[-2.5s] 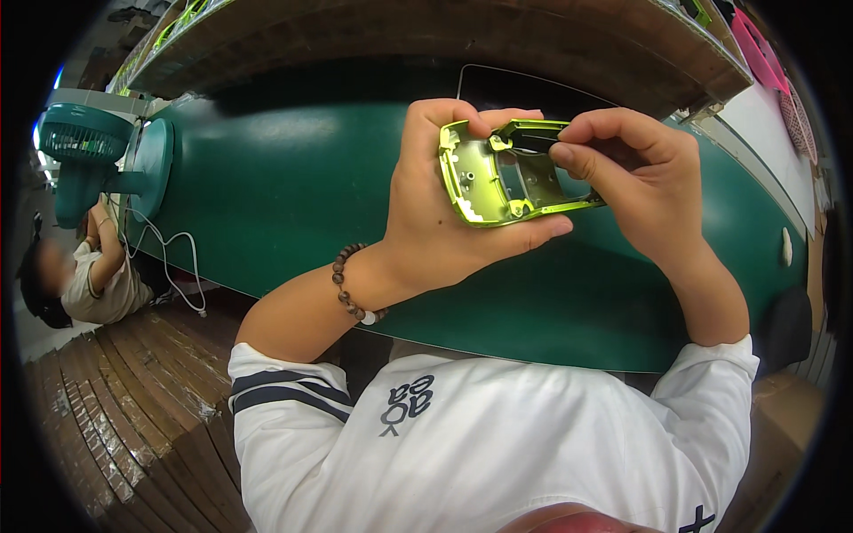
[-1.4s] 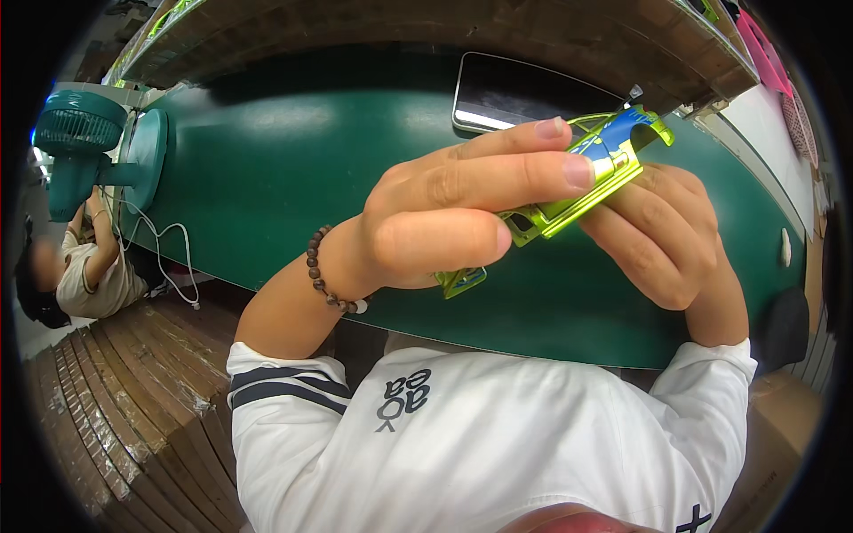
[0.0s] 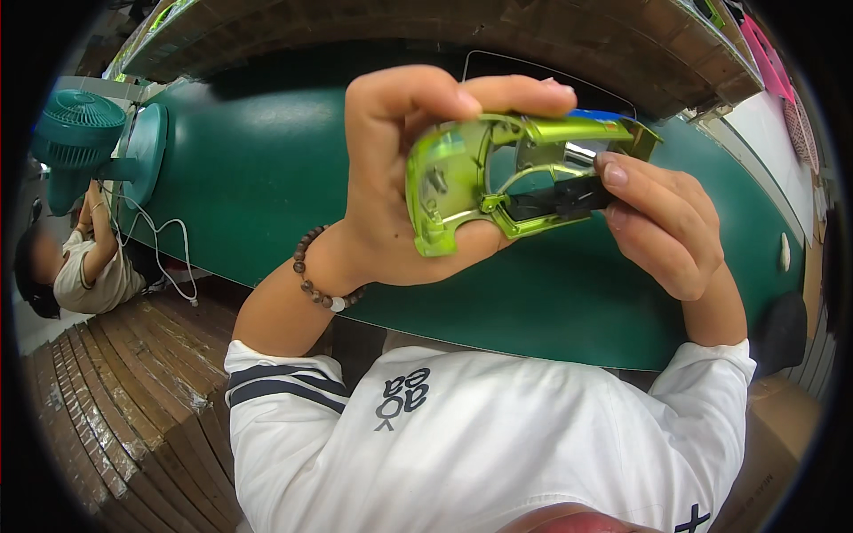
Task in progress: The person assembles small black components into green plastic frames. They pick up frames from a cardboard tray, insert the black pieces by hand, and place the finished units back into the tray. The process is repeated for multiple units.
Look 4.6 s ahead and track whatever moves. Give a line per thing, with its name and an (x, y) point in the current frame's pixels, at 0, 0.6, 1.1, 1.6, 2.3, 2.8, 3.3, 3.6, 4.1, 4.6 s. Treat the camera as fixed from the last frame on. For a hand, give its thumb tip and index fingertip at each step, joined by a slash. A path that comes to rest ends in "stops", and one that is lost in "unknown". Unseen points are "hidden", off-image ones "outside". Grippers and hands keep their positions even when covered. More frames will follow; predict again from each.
green toy car shell: (522, 176) (535, 165) (535, 173) (542, 195) (528, 167) (537, 192) (544, 200) (552, 200) (561, 209) (561, 211)
small black plastic insert: (560, 200) (561, 143) (564, 140) (571, 173) (579, 135) (565, 182) (560, 217) (555, 220) (545, 226) (541, 231)
left hand: (527, 245)/(485, 96) (545, 241)/(503, 94) (542, 245)/(513, 101) (542, 251)/(518, 137) (551, 240)/(502, 101) (540, 252)/(515, 126) (545, 239)/(524, 147) (544, 244)/(539, 173) (532, 256)/(557, 200) (532, 257)/(540, 198)
right hand: (610, 202)/(622, 202) (595, 162)/(594, 141) (597, 164)/(599, 147) (599, 183)/(601, 172) (602, 165)/(608, 152) (599, 194)/(597, 186) (587, 224)/(589, 212) (590, 223)/(591, 208) (595, 222)/(598, 203) (595, 227)/(605, 209)

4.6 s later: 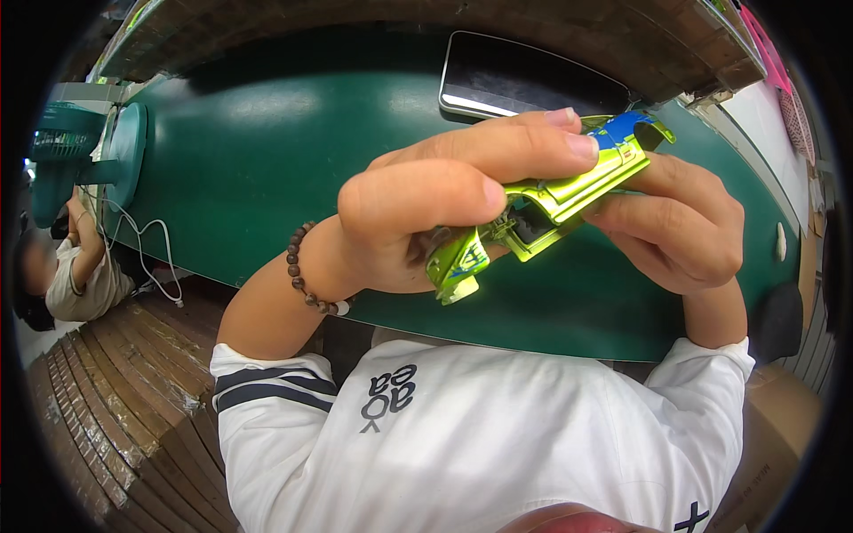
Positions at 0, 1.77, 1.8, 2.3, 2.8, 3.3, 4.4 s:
green toy car shell: (552, 200) (553, 183) (552, 189) (554, 198) (498, 145) stops
small black plastic insert: (530, 221) (531, 198) (532, 204) (532, 212) (535, 163) (495, 161) (510, 151)
left hand: (521, 249)/(528, 186) (527, 228)/(542, 171) (528, 229)/(551, 184) (525, 227)/(554, 198) (507, 210)/(452, 104) (493, 198)/(475, 125) (492, 189)/(481, 110)
right hand: (589, 216)/(599, 197) (592, 207)/(600, 183) (590, 210)/(598, 185) (581, 216)/(580, 192) (560, 183)/(563, 152) (516, 172)/(514, 147) (530, 162)/(532, 130)

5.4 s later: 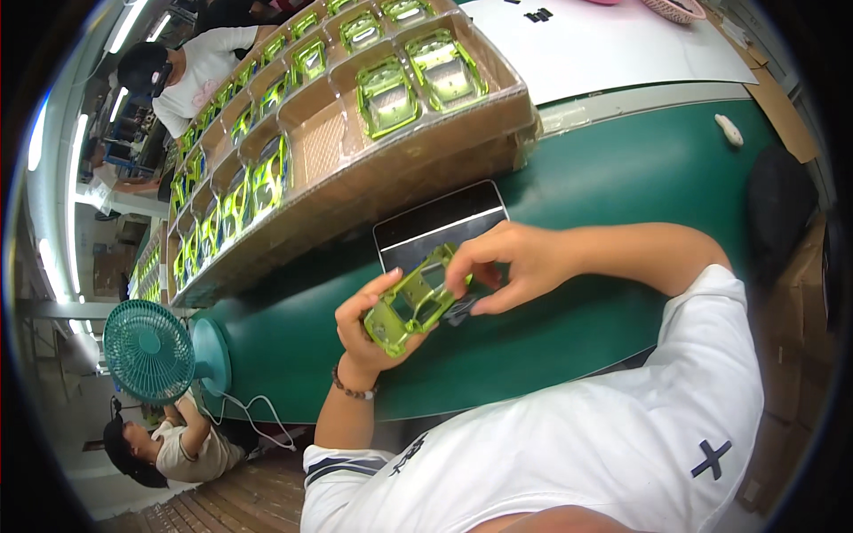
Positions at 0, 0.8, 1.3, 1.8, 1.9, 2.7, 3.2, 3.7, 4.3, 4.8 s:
green toy car shell: (414, 300) (419, 293) (414, 293) (418, 291) (418, 294) (424, 297) (419, 296) (424, 305) (462, 317) (475, 328)
small black plastic insert: (460, 310) (533, 255) stops
small black plastic insert: hidden hidden hidden (487, 203) (435, 261) (424, 267) (421, 268) (424, 272) (449, 296) (462, 300)
left hand: (432, 328)/(375, 298) (436, 323)/(375, 288) (435, 328)/(369, 290) (442, 323)/(369, 280) (447, 326)/(372, 281) (465, 321)/(388, 280) (461, 323)/(383, 279) (464, 330)/(389, 285) (445, 327)/(437, 282) (445, 318)/(445, 307)
right hand: (483, 311)/(455, 289) (486, 6)/(457, 1) (481, 3)/outside (507, 204)/(473, 189) (464, 251)/(430, 250) (446, 259)/(437, 258) (443, 262)/(436, 259) (448, 263)/(449, 262) (467, 296)/(475, 278) (480, 307)/(486, 295)

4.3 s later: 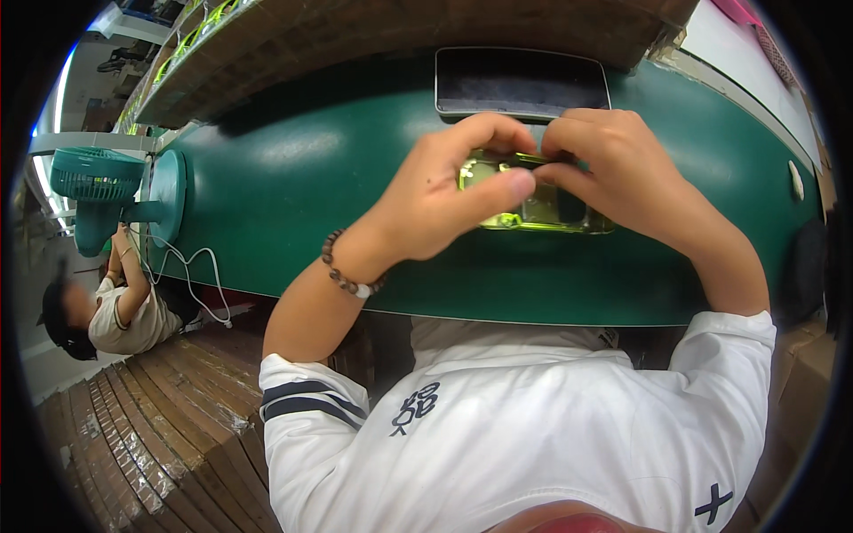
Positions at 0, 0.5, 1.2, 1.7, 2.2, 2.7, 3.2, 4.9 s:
green toy car shell: (536, 193) (536, 220) (537, 224) (540, 241) (543, 200) (561, 180) (564, 184) (502, 112)
small black plastic insert: (530, 160) (540, 174) (552, 192) (536, 178) hidden hidden hidden (521, 145)
left hand: (517, 195)/(525, 135) (498, 193)/(505, 178) (506, 192)/(519, 171) (517, 193)/(530, 164) (518, 247)/(539, 203) (531, 240)/(538, 217) (544, 251)/(531, 234) (389, 73)/(504, 72)
right hand: (547, 172)/(566, 154) (552, 196)/(564, 185) (554, 194)/(565, 188) (567, 222)/(584, 219) (597, 175)/(568, 140) (565, 259)/(570, 232) (574, 261)/(573, 239) (614, 199)/(621, 158)

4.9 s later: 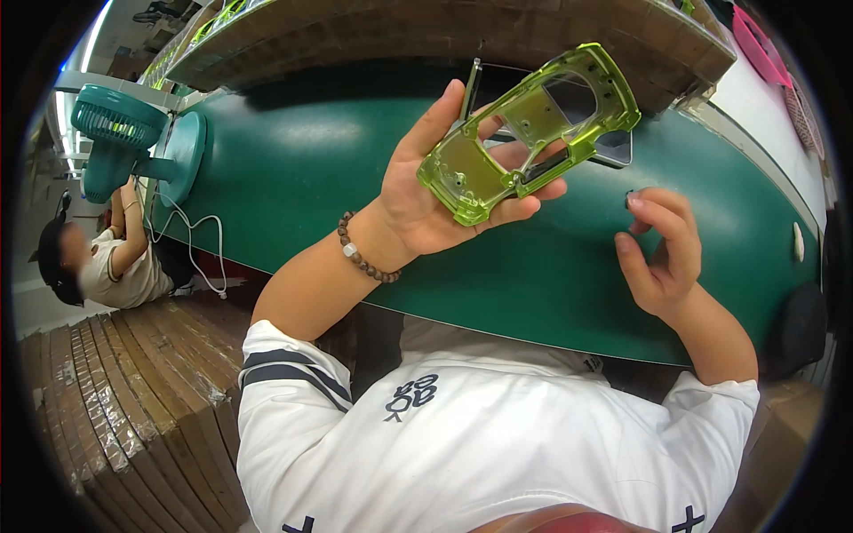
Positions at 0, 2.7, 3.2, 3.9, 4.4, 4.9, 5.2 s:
green toy car shell: (529, 133) outside stops

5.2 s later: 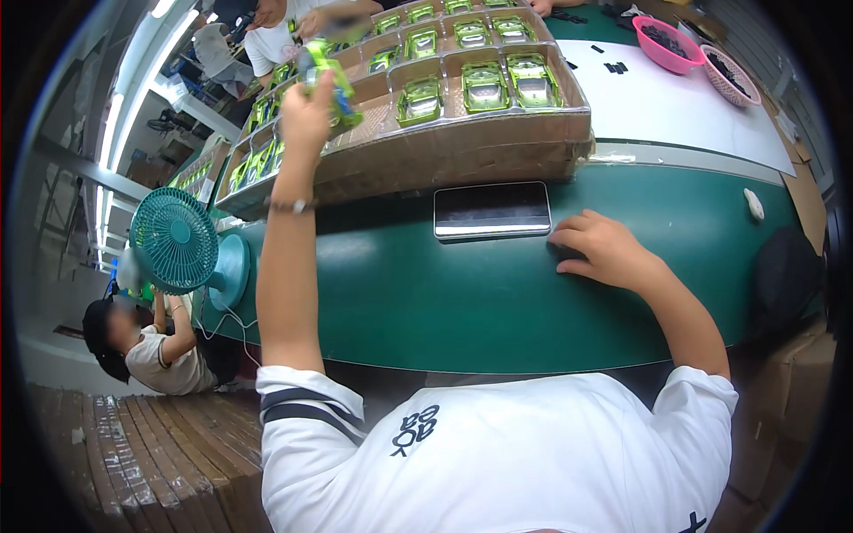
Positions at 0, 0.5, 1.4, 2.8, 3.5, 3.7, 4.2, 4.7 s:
small black plastic insert: hidden hidden (471, 239) (472, 278) (470, 275) hidden hidden hidden
green toy car shell: (328, 85) (459, 235) (447, 250) (468, 265) (464, 260) (475, 243) (494, 242) (493, 252)
left hand: (337, 79)/(325, 93) (475, 266)/(452, 206) (474, 283)/(441, 216) (478, 288)/(461, 241) (482, 294)/(461, 228) (489, 280)/(452, 226) (482, 268)/(482, 260) (490, 281)/(487, 273)
right hand: (567, 253)/(558, 236) (573, 265)/(562, 255) (493, 243)/(483, 228) (503, 275)/(491, 265) (495, 280)/(483, 267) (496, 267)/(486, 253) (516, 260)/(513, 250) (506, 285)/(506, 269)

